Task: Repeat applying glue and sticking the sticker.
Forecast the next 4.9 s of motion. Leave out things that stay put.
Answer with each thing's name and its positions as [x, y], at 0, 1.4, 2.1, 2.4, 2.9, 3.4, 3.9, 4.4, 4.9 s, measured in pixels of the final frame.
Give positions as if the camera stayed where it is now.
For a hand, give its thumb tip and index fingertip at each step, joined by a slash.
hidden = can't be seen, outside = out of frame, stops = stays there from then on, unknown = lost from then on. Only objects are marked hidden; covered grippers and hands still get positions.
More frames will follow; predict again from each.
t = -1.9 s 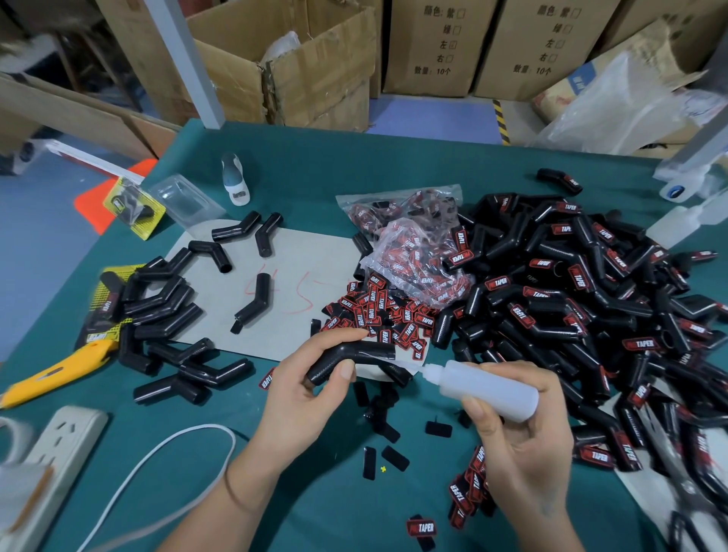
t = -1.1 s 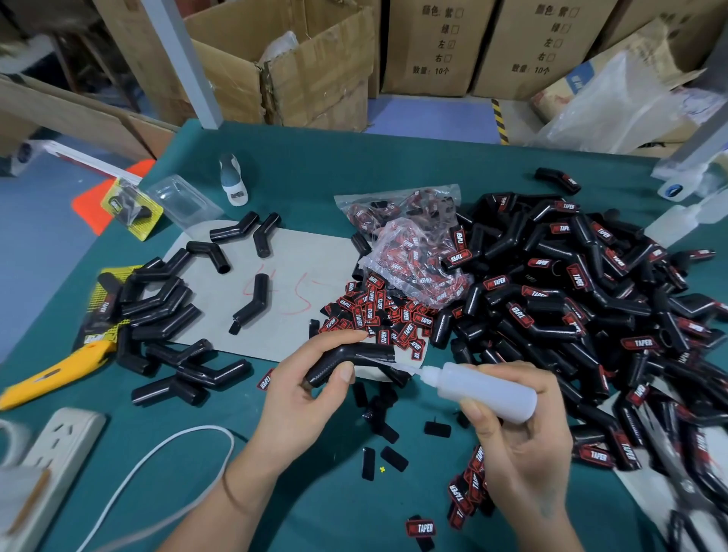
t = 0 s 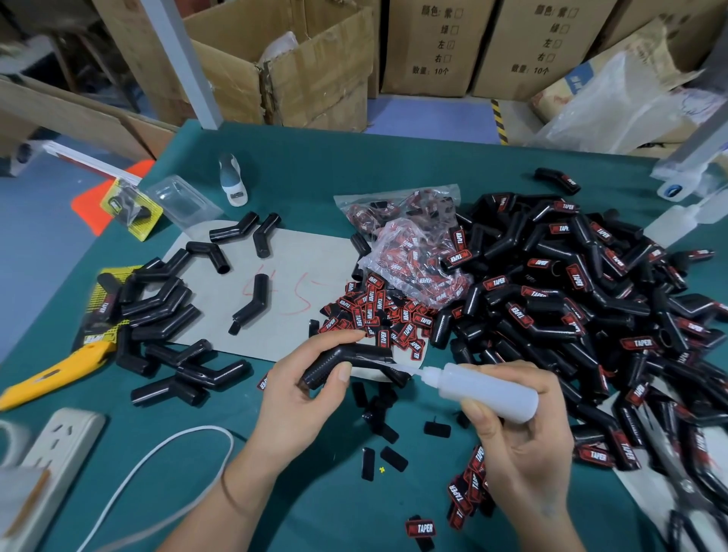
right hand: [478, 394]/[496, 366] [473, 400]/[493, 373] [470, 400]/[490, 375] [469, 400]/[489, 375] [473, 401]/[493, 373] [474, 399]/[497, 372] [482, 398]/[505, 373] [485, 396]/[505, 371] [488, 396]/[511, 371]

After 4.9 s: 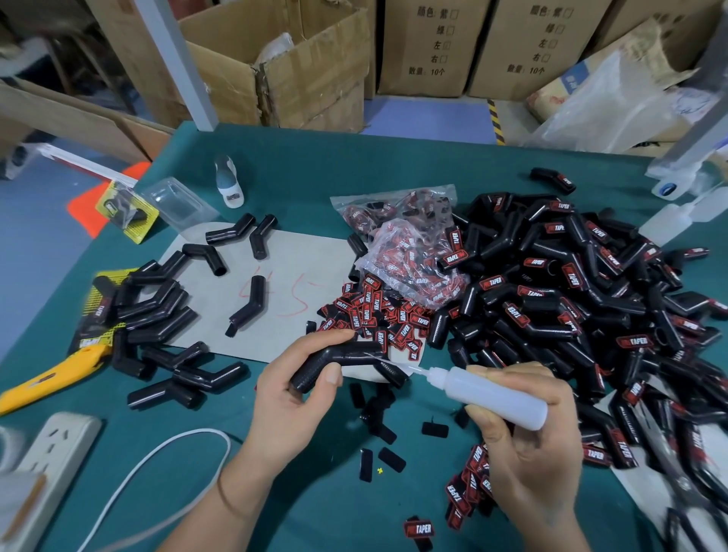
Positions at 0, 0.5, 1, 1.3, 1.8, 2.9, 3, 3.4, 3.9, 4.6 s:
white glue squeeze bottle: [489, 395] [494, 395] [494, 394] [491, 396] [483, 399] [478, 405] stops
right hand: [482, 395]/[505, 370] [487, 396]/[509, 371] [488, 395]/[511, 370] [485, 396]/[508, 368] [475, 401]/[499, 374] [472, 404]/[493, 378] stops

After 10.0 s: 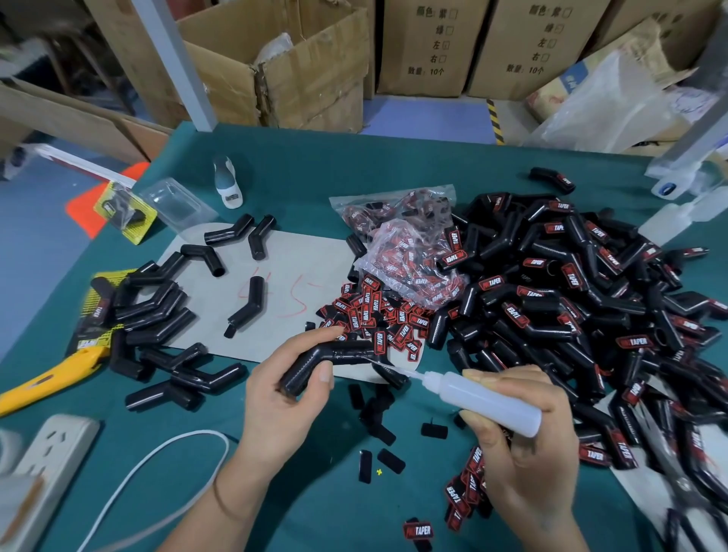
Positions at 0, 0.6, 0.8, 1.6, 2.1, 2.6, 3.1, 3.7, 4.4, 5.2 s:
white glue squeeze bottle: [483, 402] [480, 404] [478, 405] [476, 408] [487, 401] [474, 408] [480, 405] [484, 402] [471, 362] [445, 369]
right hand: [473, 401]/[496, 375] [474, 403]/[496, 378] [472, 402]/[494, 377] [468, 404]/[491, 378] [479, 397]/[499, 373] [465, 404]/[487, 379] [472, 404]/[494, 379] [475, 402]/[499, 374] [455, 366]/[489, 347] [432, 369]/[453, 366]

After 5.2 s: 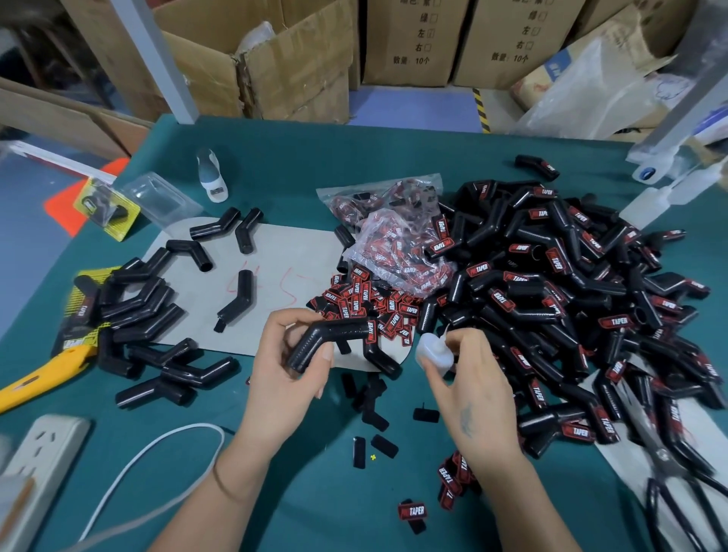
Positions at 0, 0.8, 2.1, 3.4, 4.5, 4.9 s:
bent black plastic tube: [322, 331] [330, 327] [353, 353] [370, 373] stops
red and black TAPER sticker: hidden [368, 406] [389, 417] [386, 398] stops
left hand: [324, 343]/[316, 321] [331, 330]/[332, 315] [347, 352]/[357, 329] [367, 377]/[376, 338] stops
right hand: [422, 355]/[442, 352] [379, 406]/[366, 397] [400, 402]/[400, 394] [388, 399]/[398, 395] stops

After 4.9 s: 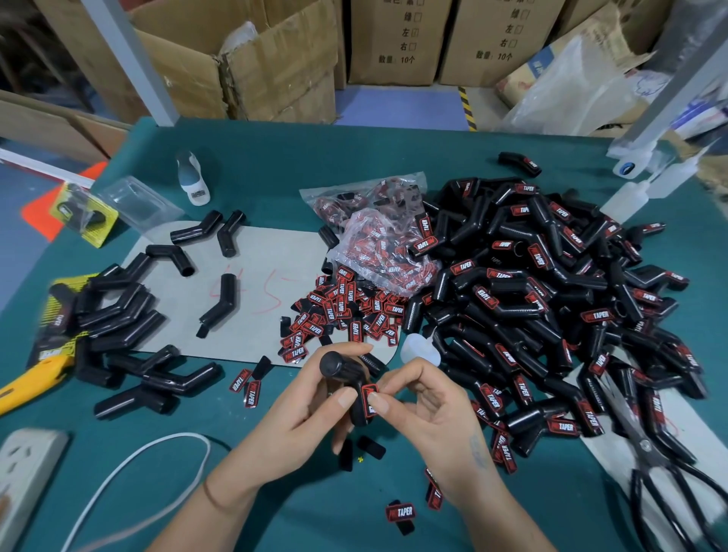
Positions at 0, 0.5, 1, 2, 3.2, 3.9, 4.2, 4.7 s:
red and black TAPER sticker: [369, 401] [369, 401] [368, 401] [369, 401] [371, 386] [370, 386] [369, 385] [369, 391]
left hand: [351, 380]/[362, 340] [351, 380]/[361, 339] [348, 382]/[363, 342] [352, 383]/[363, 343] [359, 384]/[361, 365] stops

